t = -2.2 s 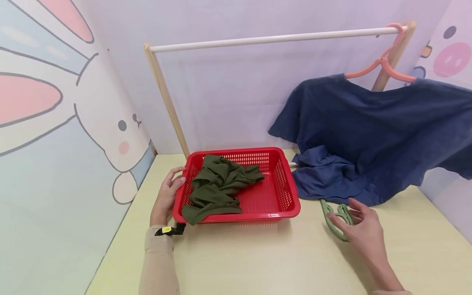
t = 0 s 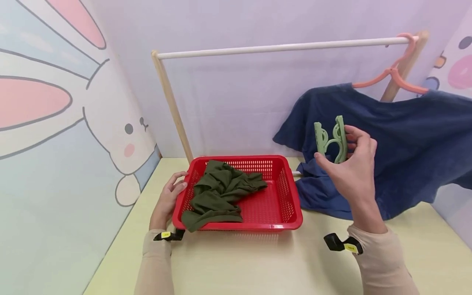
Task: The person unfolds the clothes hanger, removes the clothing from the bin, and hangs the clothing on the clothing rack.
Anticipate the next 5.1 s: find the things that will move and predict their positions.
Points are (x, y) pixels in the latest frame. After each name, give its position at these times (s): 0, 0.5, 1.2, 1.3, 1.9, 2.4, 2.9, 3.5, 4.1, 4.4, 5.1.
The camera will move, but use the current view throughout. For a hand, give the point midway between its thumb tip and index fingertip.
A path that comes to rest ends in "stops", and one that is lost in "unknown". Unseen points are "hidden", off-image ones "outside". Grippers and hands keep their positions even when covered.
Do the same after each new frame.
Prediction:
green folding clothes hanger: (332, 142) (330, 144) (326, 144) (325, 144) (310, 151) (299, 158) (294, 160) (290, 171) (282, 169) (279, 164) (275, 162)
left hand: (184, 179) (184, 178) (179, 154) (191, 150) (276, 150) (284, 155) (280, 154) (279, 158) (261, 147) (251, 144) (246, 140)
right hand: (335, 141) (334, 143) (329, 144) (328, 144) (314, 151) (302, 158) (296, 158) (298, 160) (312, 154) (319, 157) (310, 175)

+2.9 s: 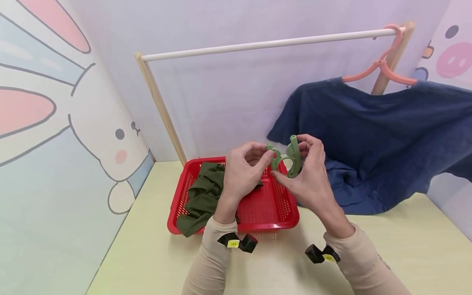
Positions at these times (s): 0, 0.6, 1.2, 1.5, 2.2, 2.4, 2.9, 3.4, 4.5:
green folding clothes hanger: (286, 158) (282, 169) (275, 168) (271, 163) (268, 161) (268, 162) (275, 153) (279, 145) (266, 153)
left hand: (273, 153) (272, 156) (253, 146) (243, 143) (237, 140) (237, 140) (233, 151) (241, 162) (255, 165)
right hand: (289, 156) (291, 157) (305, 151) (312, 153) (304, 172) (304, 173) (314, 165) (317, 163) (299, 162)

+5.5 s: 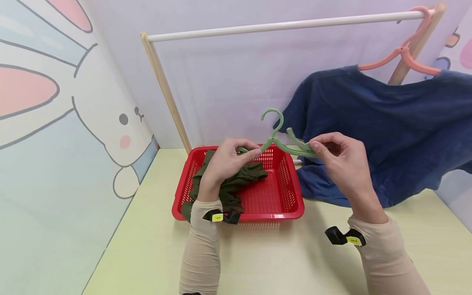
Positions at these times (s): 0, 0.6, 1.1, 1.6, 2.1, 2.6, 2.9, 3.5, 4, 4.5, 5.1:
green folding clothes hanger: (273, 139) (259, 136) (252, 130) (251, 129) (252, 127) (253, 128) (255, 130) (262, 137) (269, 140) (273, 140) (277, 132)
left hand: (262, 153) (247, 148) (242, 143) (240, 142) (241, 142) (243, 142) (245, 144) (251, 149) (258, 152) (259, 149) (240, 142)
right hand: (314, 143) (325, 141) (327, 144) (326, 149) (324, 151) (326, 151) (329, 152) (330, 144) (320, 160) (325, 159) (328, 156)

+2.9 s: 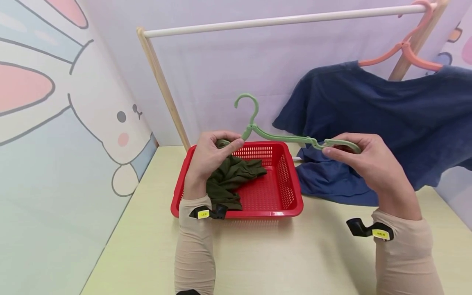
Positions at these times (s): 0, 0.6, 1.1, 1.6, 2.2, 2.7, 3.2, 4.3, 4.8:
green folding clothes hanger: (254, 128) (260, 134) (268, 138) (271, 138) (276, 129) (273, 124) (281, 117) (303, 110) (303, 111)
left hand: (243, 142) (249, 147) (257, 149) (257, 147) (239, 139) (232, 124) (215, 121) (230, 140) (232, 146)
right hand: (328, 149) (330, 141) (319, 158) (324, 157) (327, 153) (321, 151) (328, 147) (352, 140) (354, 138)

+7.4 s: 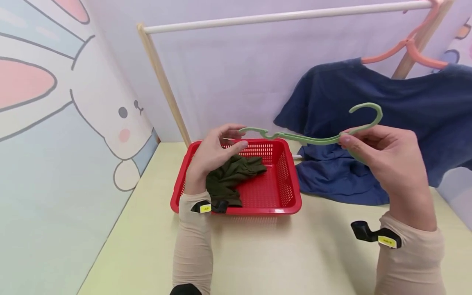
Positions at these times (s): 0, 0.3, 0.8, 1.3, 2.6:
green folding clothes hanger: (341, 138) (346, 136) stops
left hand: (247, 137) (232, 137) (206, 147) (202, 154) (210, 154)
right hand: (345, 140) (351, 137) (357, 135) (359, 135) (355, 136)

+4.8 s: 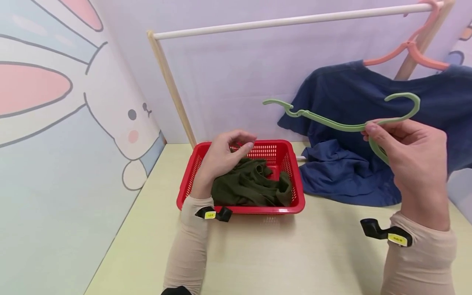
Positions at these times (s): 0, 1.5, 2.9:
green folding clothes hanger: (367, 127) (360, 129) (306, 109)
olive green shirt: (251, 184) (249, 182) (238, 176)
left hand: (256, 143) (237, 182) (226, 152)
right hand: (373, 126) (366, 128) (310, 109)

